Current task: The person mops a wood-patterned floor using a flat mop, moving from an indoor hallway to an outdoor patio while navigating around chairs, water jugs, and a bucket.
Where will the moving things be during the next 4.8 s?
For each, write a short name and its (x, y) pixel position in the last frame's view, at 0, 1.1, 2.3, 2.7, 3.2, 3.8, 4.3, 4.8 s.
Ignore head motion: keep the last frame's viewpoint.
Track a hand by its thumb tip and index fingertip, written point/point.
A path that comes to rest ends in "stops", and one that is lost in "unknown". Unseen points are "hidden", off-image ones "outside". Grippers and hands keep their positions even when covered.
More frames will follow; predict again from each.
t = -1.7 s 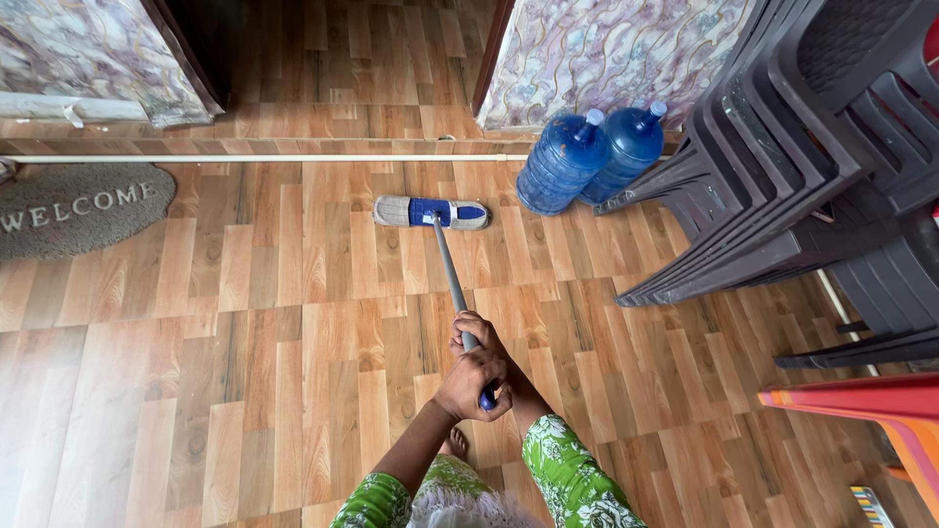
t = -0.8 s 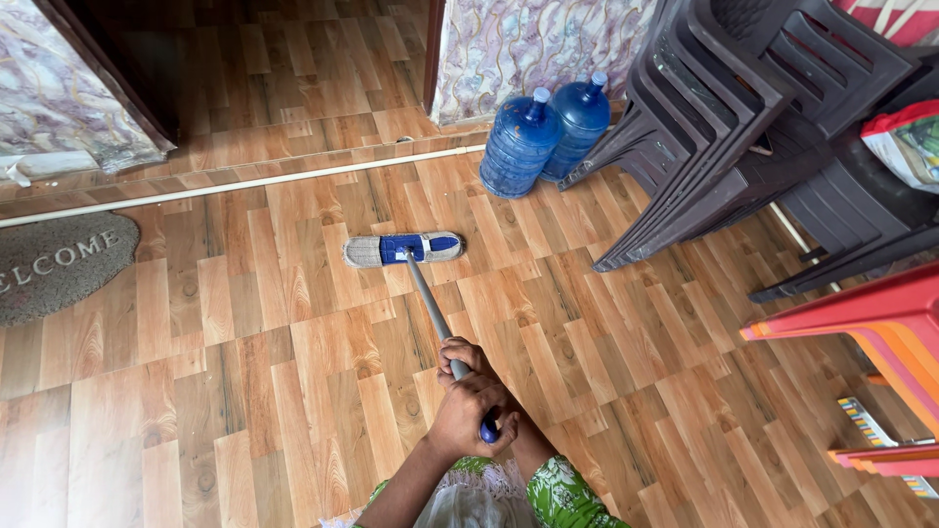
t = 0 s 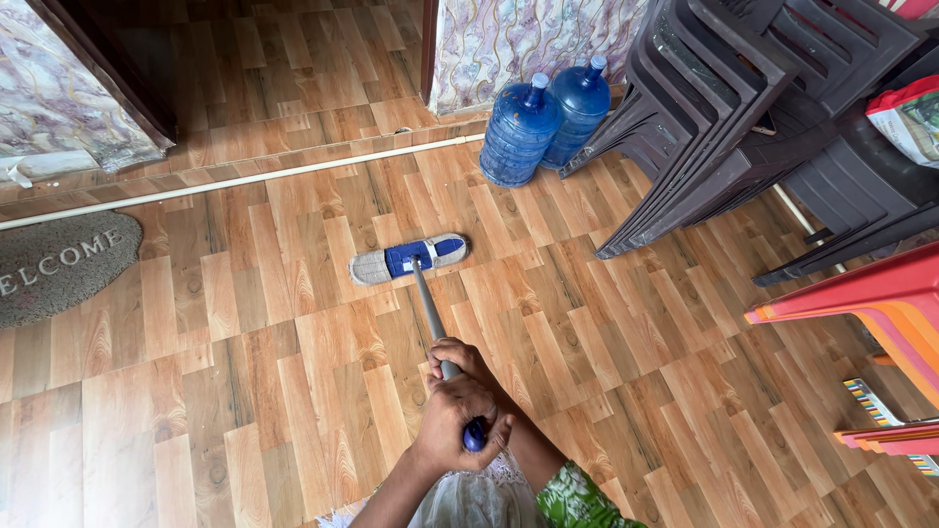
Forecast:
flat mop with blue head and grey handle: (427, 298) (427, 292) (424, 283) (425, 284) (432, 306) (439, 327) (431, 313) (420, 288)
left hand: (505, 422)/(482, 428) (497, 424)/(481, 408) (510, 427)/(495, 411) (509, 428)/(494, 411) (519, 445)/(503, 426) (538, 514)/(517, 484) (523, 503)/(510, 471) (493, 475)/(487, 446)
right hand: (434, 380)/(447, 375) (436, 381)/(450, 378) (443, 378)/(456, 377) (443, 381)/(455, 378) (448, 401)/(459, 397) (457, 445)/(469, 439) (454, 437)/(463, 430) (439, 413)/(449, 407)

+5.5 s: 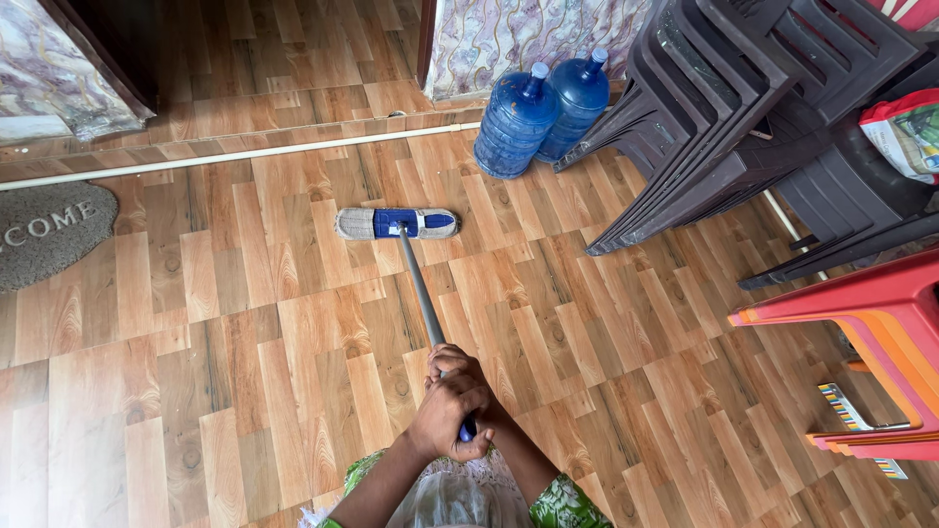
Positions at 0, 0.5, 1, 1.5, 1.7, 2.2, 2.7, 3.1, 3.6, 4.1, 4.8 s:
flat mop with blue head and grey handle: (415, 274) (413, 263) (415, 266) (412, 229) (410, 190) (411, 121) (422, 125) (429, 163) (426, 120) (420, 130) (278, 143)
left hand: (486, 436)/(475, 413) (480, 438)/(470, 410) (473, 433)/(466, 408) (473, 396)/(465, 372) (460, 338)/(460, 313) (462, 206)/(452, 197) (474, 187)/(459, 191) (533, 282)/(515, 273) (516, 238)/(503, 225) (507, 235)/(489, 217) (370, 240)/(347, 226)
right hand: (433, 380)/(441, 374) (425, 376)/(433, 370) (424, 374)/(431, 367) (423, 341)/(429, 335) (420, 295)/(425, 290) (423, 195)/(423, 190) (428, 199)/(437, 203) (465, 276)/(470, 268) (458, 203)/(459, 184) (452, 210)/(450, 208) (316, 221)/(323, 222)

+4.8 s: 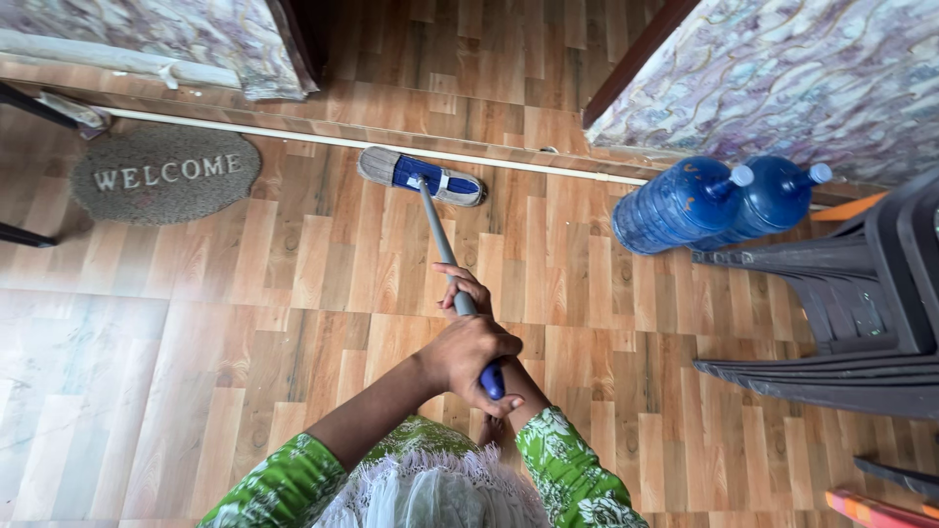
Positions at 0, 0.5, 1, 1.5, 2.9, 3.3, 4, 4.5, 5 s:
flat mop with blue head and grey handle: (437, 224) (398, 220) (502, 214) (619, 233) outside (530, 454) (530, 520) (518, 424) (489, 455)
left hand: (512, 405)/(488, 368) (481, 369)/(461, 345) (628, 371)/(606, 353) (737, 403)/(718, 379) outside outside outside outside outside
right hand: (443, 297)/(450, 302) (419, 285)/(424, 280) (529, 292)/(530, 280) (640, 310)/(640, 299) outside outside outside outside outside

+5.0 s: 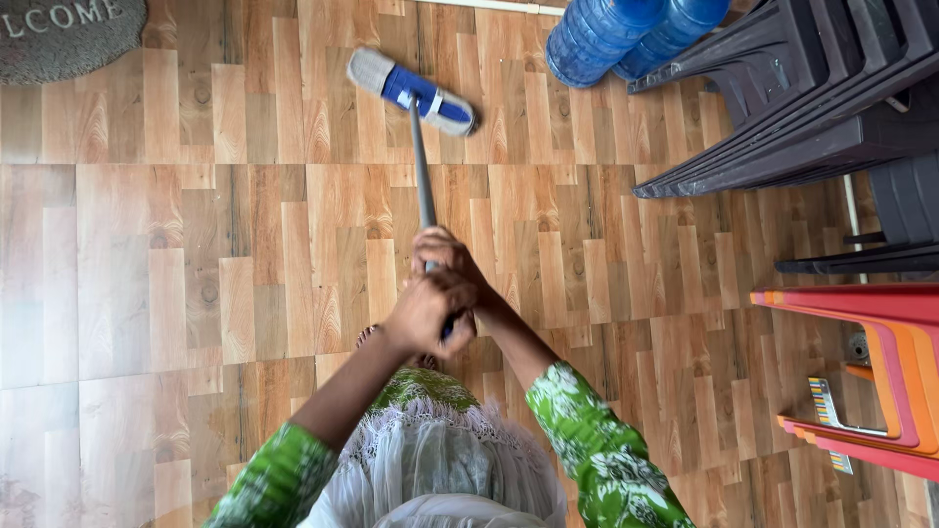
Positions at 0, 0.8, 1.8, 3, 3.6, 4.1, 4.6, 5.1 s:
flat mop with blue head and grey handle: (418, 148) (372, 53) (407, 128) (369, 85) (364, 104) (347, 86) (382, 143) (327, 112)
left hand: (462, 319)/(465, 303) (436, 234)/(433, 215) (583, 259)/(548, 249) (522, 206)/(506, 182) (537, 235)/(504, 217) (476, 221)/(463, 202) (536, 244)/(508, 229) (475, 217)/(450, 203)
right hand: (400, 278)/(417, 271) (390, 194)/(399, 189) (462, 242)/(482, 227) (437, 192)/(449, 176) (431, 224)/(440, 208) (408, 206)/(414, 192) (443, 237)/(444, 222) (395, 205)/(393, 192)

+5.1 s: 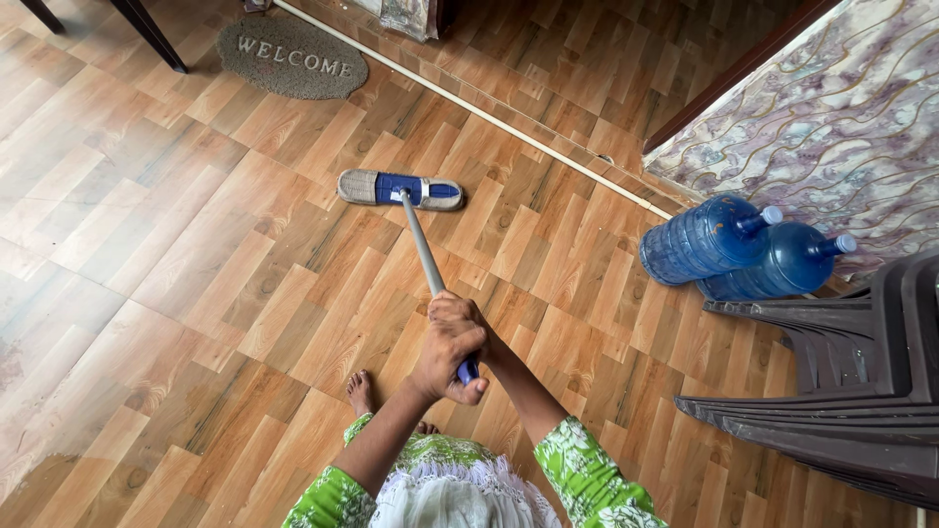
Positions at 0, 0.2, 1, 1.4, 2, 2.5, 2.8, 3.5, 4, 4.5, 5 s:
flat mop with blue head and grey handle: (418, 235) (407, 196) (389, 195) (375, 262) (373, 185) (373, 156) (359, 212) (253, 344) (297, 282) (125, 352) (257, 229)
left hand: (486, 382)/(472, 356) (454, 332)/(445, 309) (428, 343)/(429, 315) (427, 452)/(419, 419) (383, 356)/(389, 331) (363, 327)/(368, 302) (338, 386)/(341, 359) outside (223, 478)/(254, 449) outside (187, 432)/(222, 398)
right hand: (429, 330)/(434, 318) (416, 293)/(420, 283) (396, 299)/(407, 296) (374, 384)/(389, 380) (356, 305)/(372, 300) (349, 278)/(360, 276) (333, 330)/(346, 329) (227, 467)/(244, 466) (249, 391)/(263, 391) (84, 474)/(105, 473) (210, 353)/(225, 352)

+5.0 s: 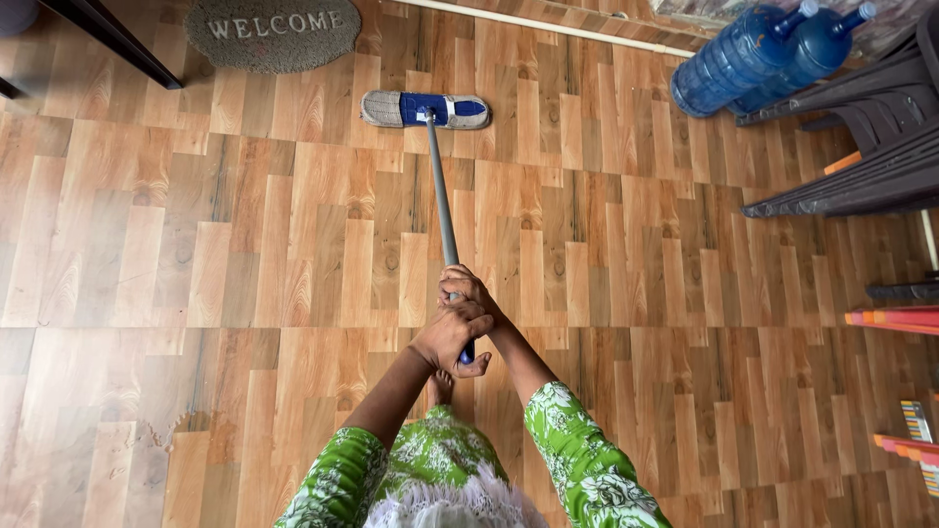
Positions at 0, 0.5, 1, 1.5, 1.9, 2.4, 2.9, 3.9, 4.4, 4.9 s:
flat mop with blue head and grey handle: (437, 172) (447, 230) (385, 333) (406, 159) (417, 134) (412, 244) (447, 339) (479, 220) (435, 267) (319, 150)
left hand: (484, 358)/(489, 324) (483, 426)/(484, 394) outside (486, 316)/(471, 289) (476, 295)/(474, 271) (489, 438)/(476, 416) outside (591, 369)/(570, 345) (609, 425)/(570, 398) (476, 279)/(447, 260)
right hand: (440, 300)/(450, 294) (431, 352)/(441, 347) (393, 440)/(405, 433) (427, 266)/(436, 262) (431, 255)/(437, 250) (431, 369)/(440, 366) (471, 454)/(482, 452) (497, 310)/(507, 305) (481, 355)/(492, 349) (386, 246)/(396, 239)

